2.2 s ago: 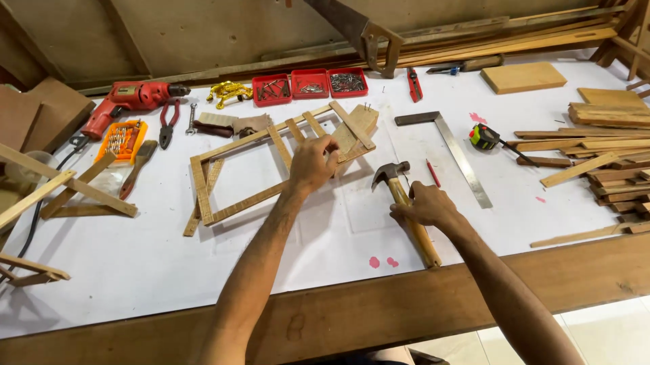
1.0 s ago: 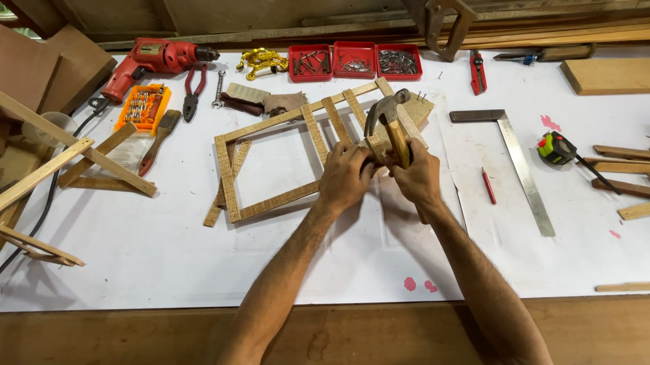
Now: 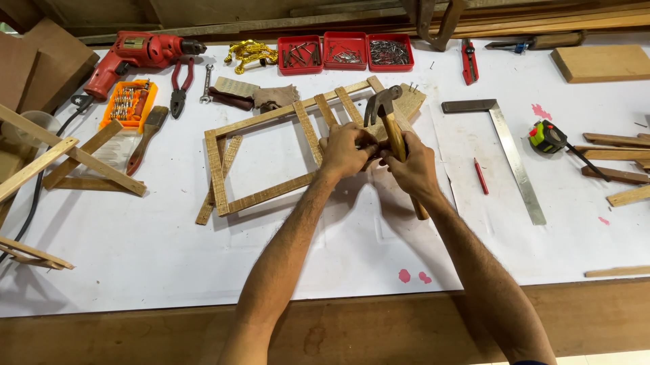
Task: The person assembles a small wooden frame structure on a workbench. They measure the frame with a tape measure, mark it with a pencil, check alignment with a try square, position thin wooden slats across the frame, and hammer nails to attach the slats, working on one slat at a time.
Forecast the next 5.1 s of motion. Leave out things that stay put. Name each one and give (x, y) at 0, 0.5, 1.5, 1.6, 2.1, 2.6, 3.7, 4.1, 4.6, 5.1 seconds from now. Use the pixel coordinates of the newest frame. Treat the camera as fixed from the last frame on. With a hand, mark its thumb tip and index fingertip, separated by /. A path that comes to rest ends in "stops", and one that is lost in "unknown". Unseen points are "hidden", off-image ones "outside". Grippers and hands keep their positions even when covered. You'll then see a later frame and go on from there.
claw hammer with wooden handle: (398, 145) (422, 158) (428, 190) (430, 188) (431, 189) (431, 185) (428, 189) (431, 189) stops
ladder-like wooden frame: (302, 147) (301, 143) (308, 138) (310, 139) (310, 138) (310, 137) (313, 142) (313, 144) (306, 157) (306, 161)
left hand: (378, 149)/(376, 145) (377, 153)/(377, 152) (382, 153)/(377, 149) (384, 155)/(377, 150) (384, 155)/(378, 149) (381, 154)/(378, 149) (374, 153)/(364, 144) (371, 168)/(373, 151) (380, 168)/(379, 149) (379, 169)/(375, 155)
right hand: (384, 153)/(390, 140) (402, 151)/(410, 130) (412, 180)/(413, 177) (416, 178)/(417, 171) (417, 178)/(419, 170) (418, 175)/(422, 166) (411, 177)/(413, 177) (414, 178)/(415, 171) (419, 180)/(423, 165) (422, 177)/(424, 170)

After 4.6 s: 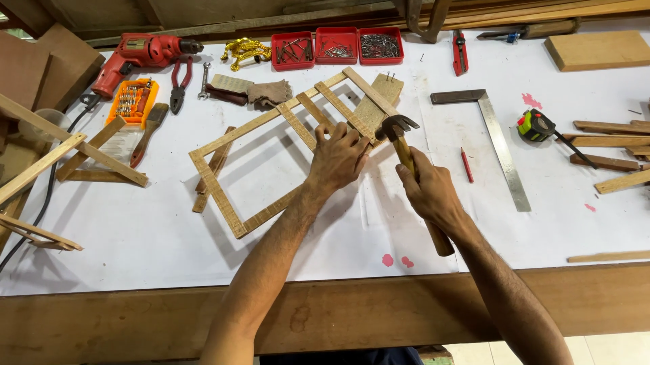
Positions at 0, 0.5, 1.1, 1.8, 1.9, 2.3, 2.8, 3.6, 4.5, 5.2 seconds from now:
claw hammer with wooden handle: (415, 177) (417, 177) (414, 176) (408, 176) (409, 171) (406, 175) (407, 176) (446, 182) (427, 186) (426, 180)
ladder-like wooden frame: (295, 148) (294, 152) (293, 153) (288, 141) (291, 148) (288, 139) (288, 142) (294, 138) (270, 158) (262, 158)
left hand: (367, 158)/(366, 140) (366, 159)/(362, 146) (363, 156)/(358, 149) (364, 155)/(358, 143) (363, 156)/(358, 146) (365, 153)/(354, 150) (363, 157)/(359, 143) (363, 159)/(360, 146) (327, 191)/(326, 182) (310, 178)/(306, 167)
right hand: (400, 168)/(405, 153) (403, 165)/(406, 159) (400, 163)/(407, 151) (392, 163)/(397, 162) (394, 157)/(400, 147) (389, 161)/(395, 158) (391, 163)/(397, 155) (429, 165)/(440, 151) (408, 174)/(421, 155) (366, 166)/(369, 169)

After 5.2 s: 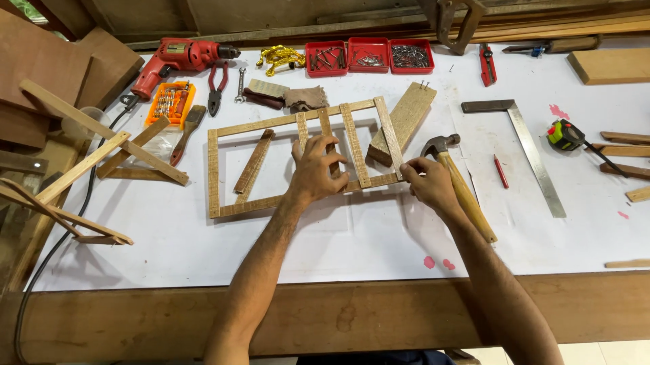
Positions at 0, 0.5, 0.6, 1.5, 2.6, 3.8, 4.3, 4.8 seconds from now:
ladder-like wooden frame: (304, 157) (302, 161) (298, 153) (298, 153) (298, 153) (316, 150) (324, 155) (334, 163)
thin light wooden slat: (254, 166) (254, 166) (254, 166) (246, 162) (266, 143) (495, 155) (472, 147) (441, 142)
left hand: (347, 178)/(343, 168) (344, 175)/(338, 159) (328, 162)/(321, 145) (250, 161)/(240, 150) (263, 158)/(253, 157) (426, 162)/(404, 151) (431, 168)/(416, 153) (429, 163)/(419, 142)
right hand: (402, 167)/(404, 170) (402, 164)/(409, 158) (395, 154)/(402, 150) (255, 169)/(252, 143) (263, 139)/(261, 125) (484, 150)/(484, 152) (461, 144)/(464, 145) (443, 133)/(438, 132)

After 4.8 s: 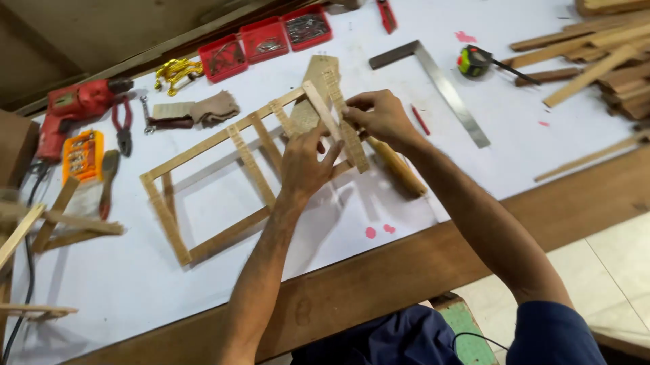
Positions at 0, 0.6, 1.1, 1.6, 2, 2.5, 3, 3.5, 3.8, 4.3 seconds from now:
thin light wooden slat: (345, 121) (322, 140) (321, 139) (321, 135) (323, 134) (323, 138) (317, 143) stops
left hand: (344, 144)/(329, 125) (299, 118)/(290, 103) (303, 108)/(296, 96) (300, 104)/(293, 93) (301, 106)/(295, 93) (302, 107)/(296, 94) (311, 58)/(308, 52) (307, 46)/(307, 40) (307, 51)/(305, 45) (303, 47)/(301, 38)
right hand: (345, 110)/(343, 109) (316, 133)/(320, 125) (318, 133)/(323, 126) (317, 140)/(324, 133) (319, 139)/(325, 132) (319, 139)/(327, 133) (327, 51)/(331, 49) (317, 45)/(310, 45) (318, 46)/(306, 46) (309, 40)/(310, 37)

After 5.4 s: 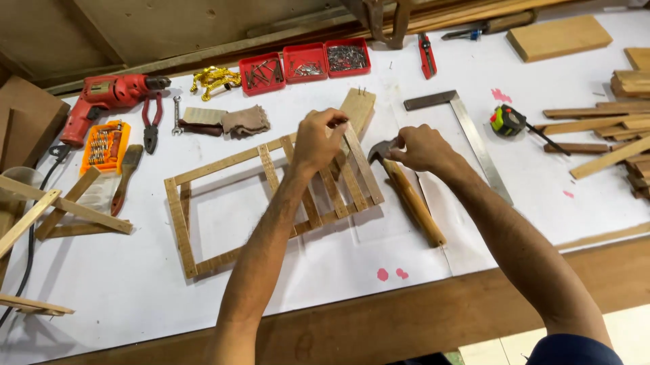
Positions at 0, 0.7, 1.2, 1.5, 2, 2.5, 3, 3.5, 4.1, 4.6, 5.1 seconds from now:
claw hammer with wooden handle: (407, 193) (419, 170) (387, 152) (378, 153) (375, 158) (375, 159) (373, 161) (373, 160) (376, 161) (388, 157) (394, 156)
ladder-like wooden frame: (271, 198) (279, 195) (281, 197) (283, 198) (284, 200) (284, 199) (285, 200) (286, 202) (287, 201) (287, 200) (280, 200)
left hand: (347, 126)/(347, 119) (332, 126)/(329, 121) (330, 124)/(330, 121) (329, 126)/(329, 122) (328, 125)/(327, 120) (327, 126)/(328, 121) (326, 127)/(328, 121) (332, 130)/(331, 126) stops
right hand: (385, 157)/(400, 148) (397, 153)/(407, 158) (364, 129)/(365, 136) (353, 128)/(354, 138) (350, 134)/(352, 140) (347, 157)/(362, 141) (347, 162)/(361, 140) (347, 156)/(360, 139) (346, 140)/(353, 141) (355, 138)/(364, 140) (365, 139)/(377, 137)

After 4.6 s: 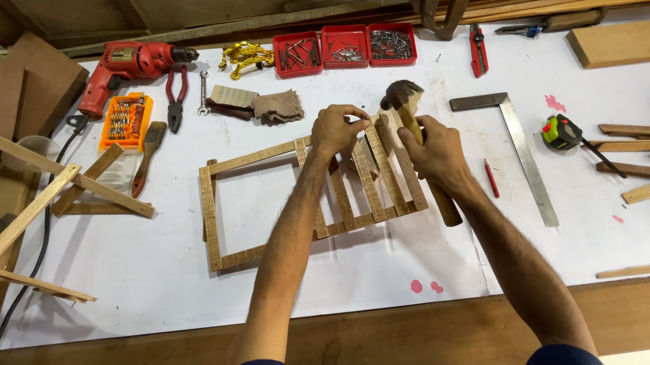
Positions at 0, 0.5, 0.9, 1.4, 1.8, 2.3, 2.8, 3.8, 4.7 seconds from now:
claw hammer with wooden handle: (424, 152) (431, 151) (425, 151) (427, 148) (417, 152) (434, 159) (429, 166) (428, 165) (421, 172)
ladder-like wooden frame: (310, 190) (303, 189) (306, 190) (307, 211) (311, 208) (323, 212) (319, 211) (321, 212) (316, 214)
thin light wooden slat: (387, 170) (381, 170) (382, 172) (381, 167) (389, 168) (402, 179) (400, 184) stops
left hand: (368, 124)/(365, 120) (364, 122)/(363, 119) (364, 119)/(362, 114) (348, 128)/(346, 125) (355, 130)/(353, 128) (373, 135)/(370, 131) (374, 138)/(372, 135) (375, 145)/(372, 135) (373, 145)/(358, 127)
right hand: (400, 134)/(407, 136) (407, 135)/(419, 132) (402, 131)/(409, 135) (402, 130)/(408, 131) (393, 135)/(397, 125) (409, 141)/(415, 126) (400, 147)/(403, 140) (401, 145)/(406, 148) (397, 152)/(401, 153)

